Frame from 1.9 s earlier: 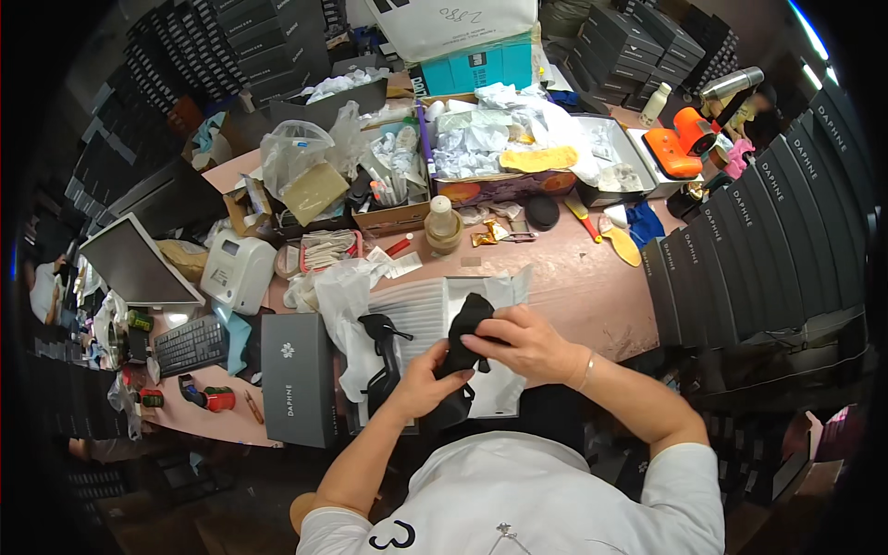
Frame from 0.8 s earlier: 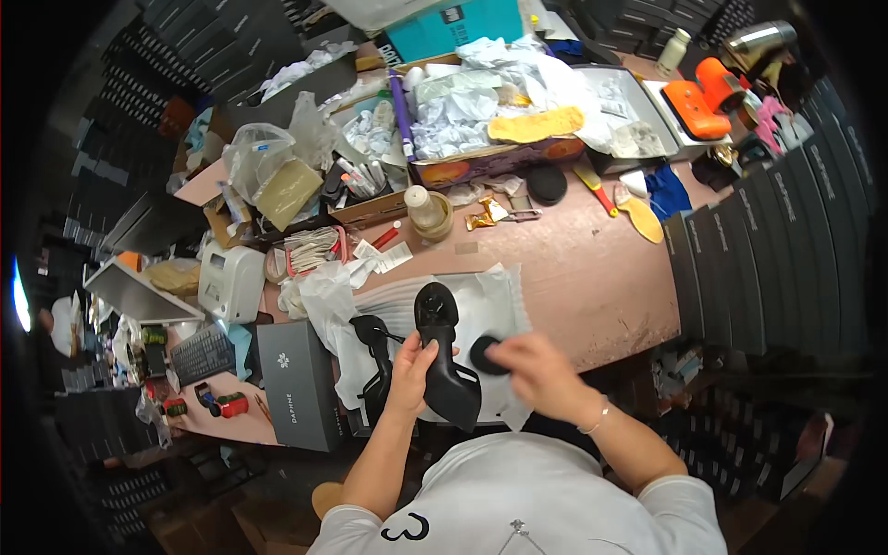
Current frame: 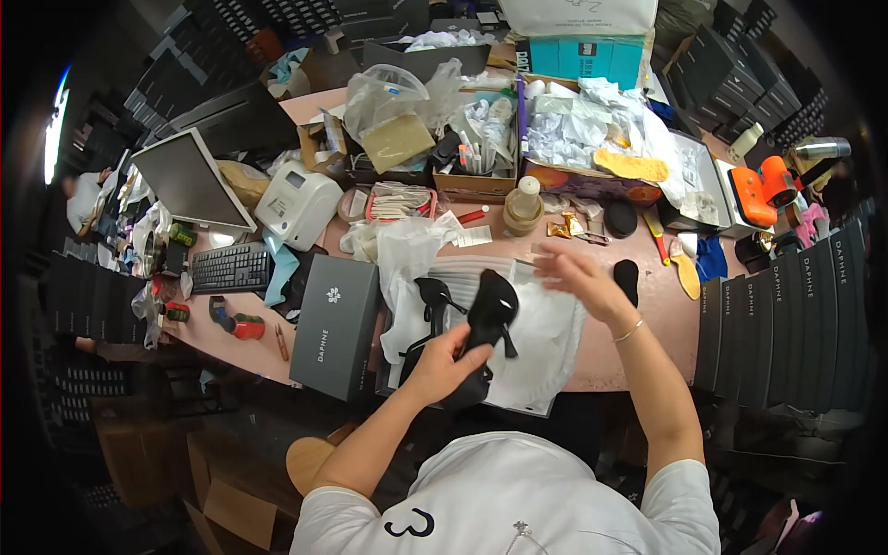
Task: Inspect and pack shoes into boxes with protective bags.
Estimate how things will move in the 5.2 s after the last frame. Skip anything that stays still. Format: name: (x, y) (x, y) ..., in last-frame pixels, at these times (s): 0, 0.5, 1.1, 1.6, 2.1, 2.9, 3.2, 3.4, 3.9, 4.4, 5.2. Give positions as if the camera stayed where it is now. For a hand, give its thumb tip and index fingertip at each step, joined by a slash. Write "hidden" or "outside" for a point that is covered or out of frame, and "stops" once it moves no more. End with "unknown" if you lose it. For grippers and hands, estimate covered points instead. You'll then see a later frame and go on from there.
black high-heeled shoe: (481, 330) (504, 338) (575, 355) (442, 410) (484, 422) (423, 362) (414, 368) (392, 362) (459, 355) (596, 359) (515, 339)
white translucent shoe bag: (404, 266) (411, 256) (432, 229) (446, 305) (480, 338) (423, 366) (423, 371) (409, 371) (441, 339) (592, 359) (516, 335)
white translucent shoe bag: (534, 340) (534, 340) (534, 340) (534, 340) (534, 340) (534, 340) (534, 340) (534, 340) (534, 340) (543, 316) (475, 239)
left hand: (486, 353)/(488, 341) (410, 261)/(402, 229) (416, 276)/(396, 279) (403, 366)/(422, 347) (420, 355)/(426, 342) (451, 459)/(465, 459) (469, 469)/(481, 459) (378, 400)/(359, 368) (449, 402)/(414, 365) (544, 307)/(539, 287) (398, 289)/(380, 300)
right hand: (555, 268)/(538, 258) (530, 409)/(501, 372) (596, 392)/(542, 349) (460, 439)/(450, 385) (496, 441)/(487, 403) (441, 371)/(424, 350) (395, 371)/(410, 327) (392, 392)/(396, 351) (472, 369)/(457, 346) (585, 369)/(579, 357) (497, 367)/(512, 345)

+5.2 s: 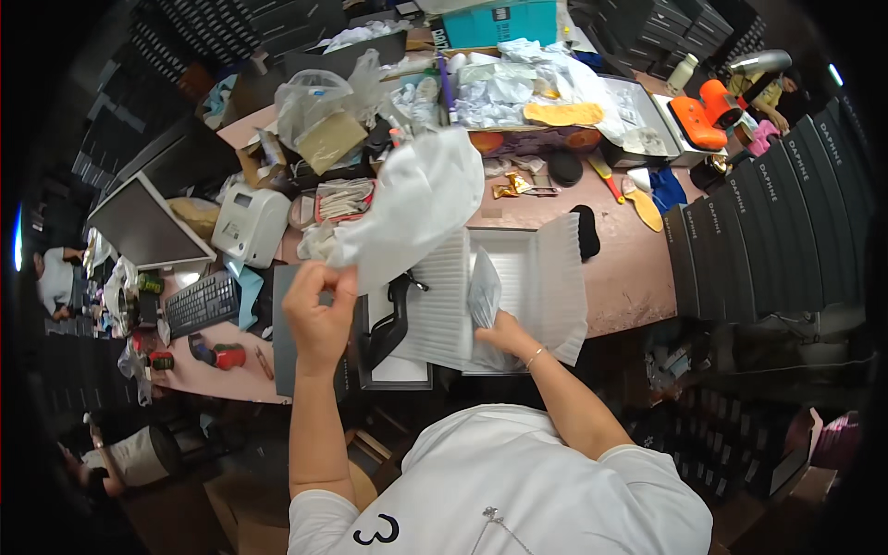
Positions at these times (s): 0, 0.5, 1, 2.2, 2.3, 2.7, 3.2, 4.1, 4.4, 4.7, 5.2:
black high-heeled shoe: (393, 319) (395, 315) (396, 318) (465, 322) (476, 332) (494, 343) (480, 314) (440, 337) (629, 264) (629, 264) (647, 267)
white translucent shoe bag: (413, 205) (267, 345) (354, 408) (396, 282) (398, 290) (388, 276) (467, 301) (452, 342) (630, 268) (632, 264) (647, 267)
left hand: (349, 270)/(334, 285) (255, 410)/(243, 398) (349, 357)/(366, 338) (378, 302)/(393, 271) (380, 293)/(392, 262) (445, 302)/(467, 277) (521, 407)/(547, 387) (384, 335)/(386, 291) (580, 282)/(579, 229) (475, 317)/(484, 300) (482, 325)/(491, 303)
right hand: (474, 335)/(485, 311) (398, 287)/(412, 258) (434, 339)/(451, 300) (523, 335)/(483, 337) (550, 342)/(505, 343) (562, 351)/(521, 342) (505, 330)/(492, 310) (503, 338)/(479, 319) (612, 279)/(596, 255) (623, 293)/(638, 268) (551, 333)/(549, 319)

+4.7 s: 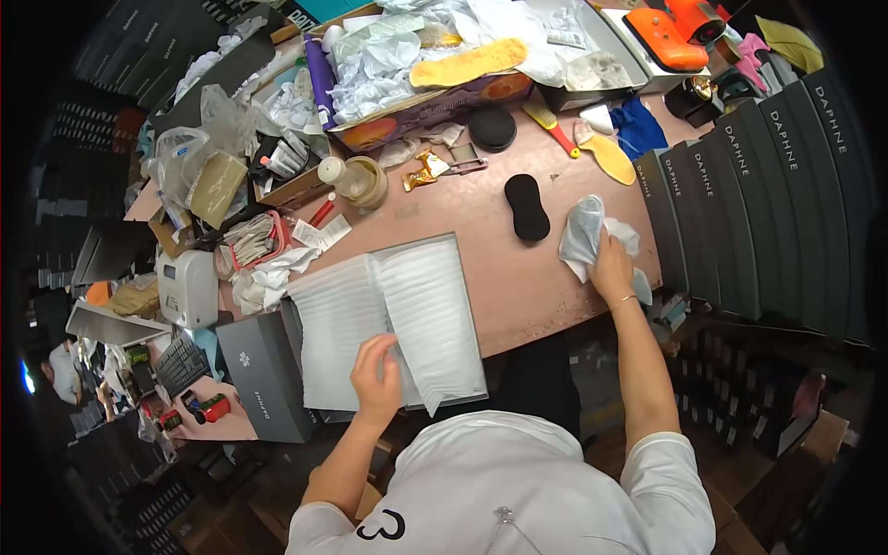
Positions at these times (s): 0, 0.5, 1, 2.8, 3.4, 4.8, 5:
black high-heeled shoe: (385, 361) (385, 361) (418, 332) hidden hidden hidden hidden
black high-heeled shoe: (590, 239) (603, 266) (603, 266) (603, 266) (597, 239) hidden hidden
white translucent shoe bag: (385, 361) (385, 361) (418, 332) hidden hidden hidden hidden
white translucent shoe bag: (594, 239) (603, 266) (603, 266) (603, 266) (597, 239) hidden hidden
grey DAPHNE shoebox lid: (308, 368) (308, 368) (308, 368) (308, 368) (308, 368) (330, 357) (308, 374)
white ribbed foam sheet: (388, 326) (378, 328) (427, 310) (455, 299) (436, 320) (432, 305) (431, 315)
left hand: (397, 358)/(401, 339) (411, 359)/(414, 336) (443, 348)/(441, 344) (440, 328)/(440, 313) (439, 345)/(429, 305) (378, 363)/(367, 359) (336, 401)/(337, 398)
right hand: (591, 267)/(607, 233) (500, 343)/(495, 326) (556, 327)/(553, 335) (446, 318)/(444, 298) (600, 281)/(604, 259) (437, 355)/(434, 322) (457, 358)/(461, 322)

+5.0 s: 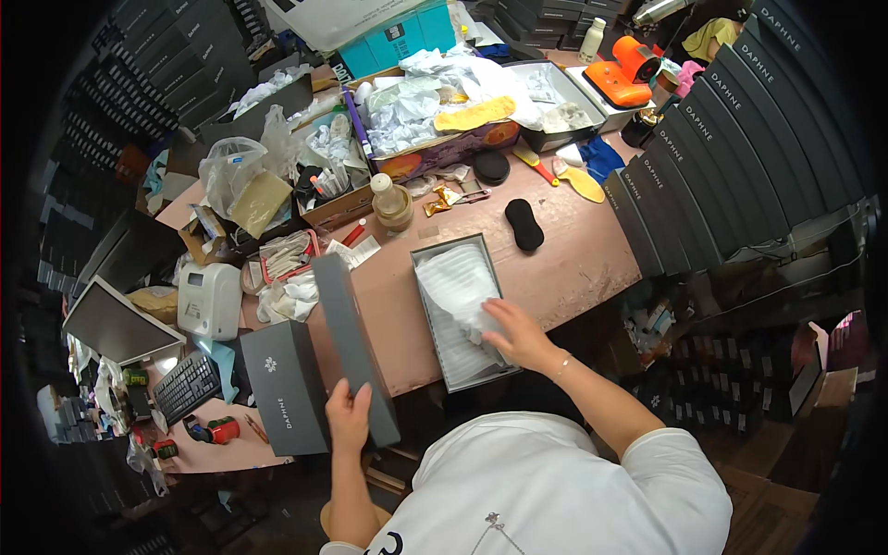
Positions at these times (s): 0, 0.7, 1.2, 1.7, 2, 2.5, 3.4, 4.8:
grey shoebox base: (465, 312) (465, 312) (465, 312) (448, 321) (458, 318) (790, 92) hidden hidden
grey DAPHNE shoebox lid: (354, 347) (365, 246) (501, 308) (448, 313) (460, 311) hidden hidden hidden
white ribbed foam sheet: (461, 302) (491, 302) (491, 302) hidden hidden hidden hidden hidden
grey DAPHNE shoebox lid: (283, 388) (283, 388) (283, 388) (283, 388) (283, 388) (285, 390) (288, 392) (351, 363)
grey shoebox base: hidden hidden hidden hidden hidden hidden (313, 394) (440, 319)
left hand: (374, 382)/(373, 383) (372, 354)/(372, 319) (481, 350)/(457, 327) (425, 344)/(420, 333) (431, 339)/(434, 335) (655, 19)/(683, 16) (267, 391)/(230, 387) (304, 362)/(302, 360)
right hand: (486, 338)/(487, 307) (532, 317)/(535, 292) (532, 313)/(530, 298) (473, 310)/(478, 311) (480, 306)/(487, 304) unknown

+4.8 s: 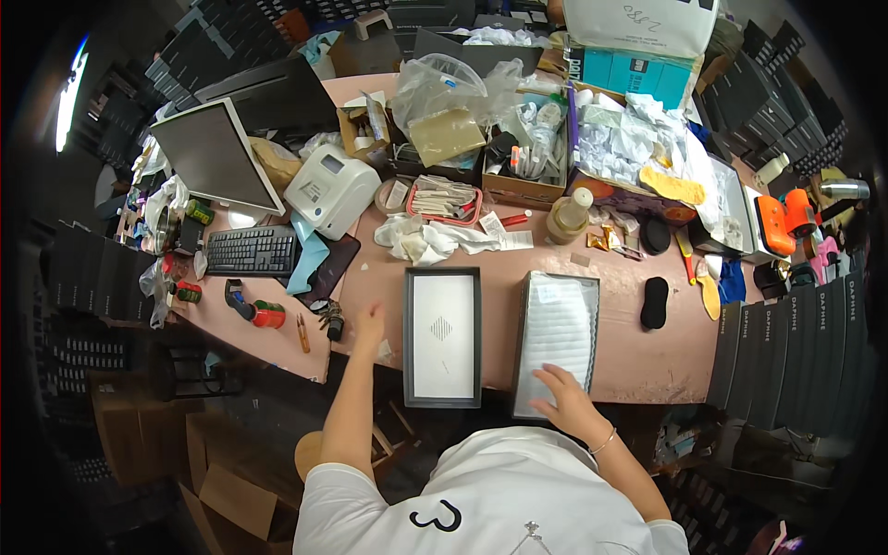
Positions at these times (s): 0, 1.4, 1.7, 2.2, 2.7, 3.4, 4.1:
white ribbed foam sheet: (558, 340) (558, 340) (558, 340) (558, 340) (554, 342) (490, 340) (495, 337)
crumpled white rag: (430, 239) (450, 179) (465, 165) (457, 165) stops
shoe in a white bag: hidden hidden hidden hidden hidden (568, 327) (631, 352)
left hand: (389, 303)/(385, 298) (442, 176)/(435, 163) (453, 172)/(456, 167) (454, 168)/(455, 161) (518, 413)/(524, 400) (498, 353)/(494, 341) (519, 304)/(515, 291)
right hand: (532, 403)/(536, 374) (543, 397)/(546, 371) (542, 397)/(545, 372) (548, 391)/(553, 366) (580, 359)/(586, 350) (524, 366)/(537, 358) (631, 376)/(617, 363)

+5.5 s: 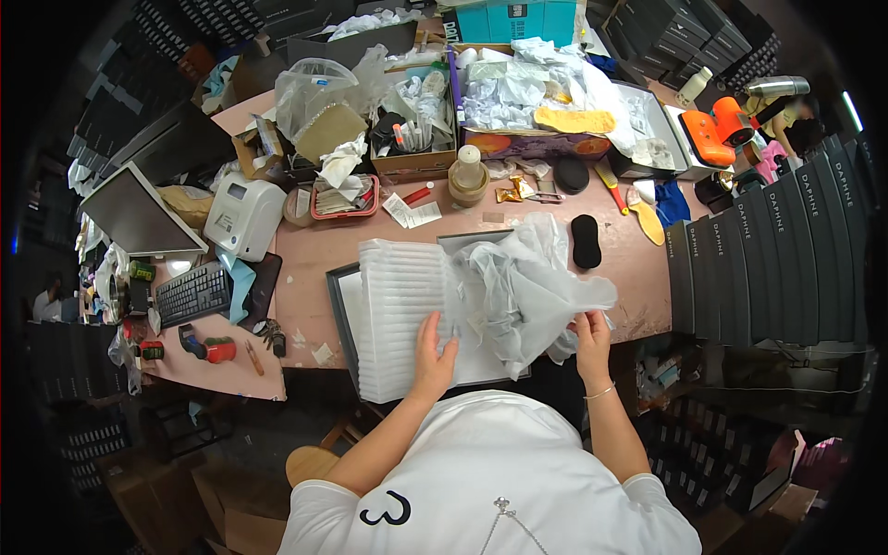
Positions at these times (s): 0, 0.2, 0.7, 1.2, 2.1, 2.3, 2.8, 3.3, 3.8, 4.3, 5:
white ribbed foam sheet: (437, 312) (490, 299) (475, 304) (463, 309) (466, 288) stops
black high-heeled shoe: (488, 298) (488, 298) (488, 298) (488, 298) (419, 309) (411, 336) (406, 324) (468, 318) (574, 243) (477, 335) (446, 369)
white translucent shoe bag: (488, 298) (488, 298) (488, 298) (488, 298) (425, 315) (417, 336) (405, 315) (451, 306) (469, 227) (516, 269) (516, 269)
left hand: (452, 338)/(434, 311) (451, 327)/(436, 307) (438, 318)/(435, 297) (446, 325)/(427, 302) (427, 310)/(426, 294) (434, 339)/(424, 314) (391, 328)/(400, 309) (390, 272)/(415, 259) (448, 304)/(461, 308) (449, 303)/(482, 319) (405, 352)/(447, 346)
right hand: (576, 313)/(570, 311) (546, 365)/(539, 368) (531, 309)/(544, 266) (491, 292)/(501, 260) (462, 324)/(464, 314) (442, 315)/(445, 321) (442, 355)/(438, 342) (515, 340)/(504, 323) (616, 277)/(611, 260) (511, 286)/(513, 263) (440, 364)/(441, 339)

